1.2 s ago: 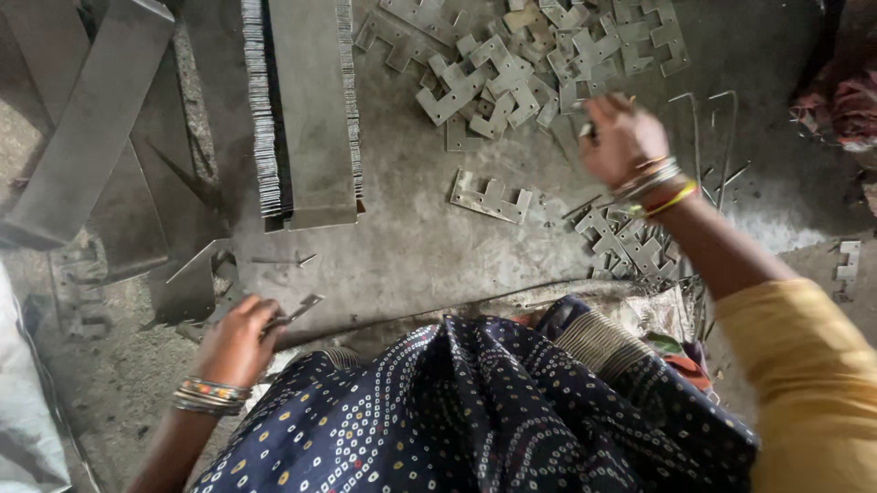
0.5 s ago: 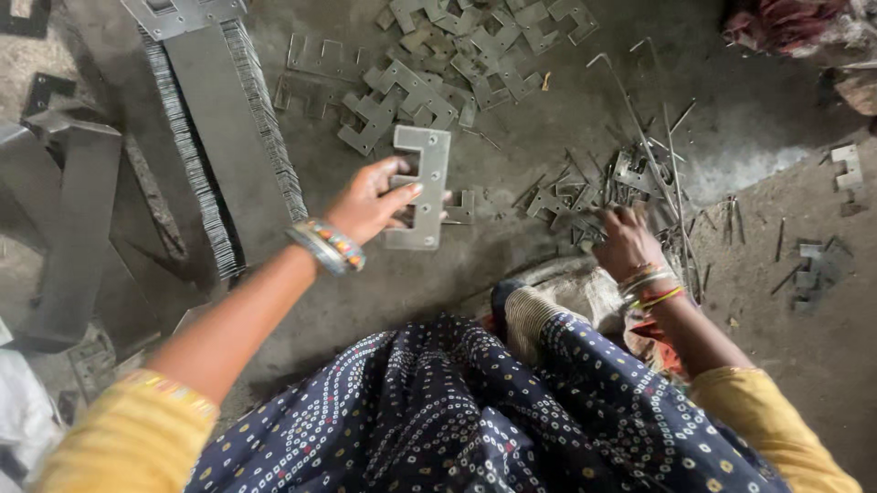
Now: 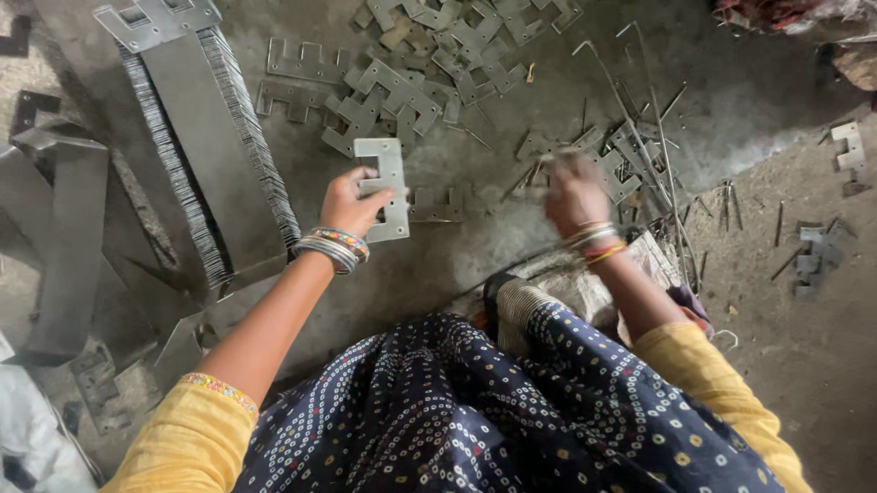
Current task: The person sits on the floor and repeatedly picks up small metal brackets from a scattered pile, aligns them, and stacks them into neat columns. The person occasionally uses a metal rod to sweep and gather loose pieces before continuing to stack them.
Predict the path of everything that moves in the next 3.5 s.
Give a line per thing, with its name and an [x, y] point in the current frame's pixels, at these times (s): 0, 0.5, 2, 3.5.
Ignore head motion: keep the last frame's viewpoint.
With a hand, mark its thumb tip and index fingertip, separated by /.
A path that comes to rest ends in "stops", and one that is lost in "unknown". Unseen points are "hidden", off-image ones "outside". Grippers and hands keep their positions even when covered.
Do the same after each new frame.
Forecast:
stack of E-shaped metal brackets: [384, 189] [360, 207] [393, 215] [440, 200]
notched metal bracket: [437, 205] [435, 211] [547, 183] [550, 161]
left hand: [393, 192]/[387, 182] [370, 208]/[365, 200] [403, 217]/[390, 195] [411, 162]/[454, 179]
right hand: [550, 197]/[549, 189] [454, 232]/[463, 204] [595, 179]/[616, 151] [553, 178]/[556, 148]

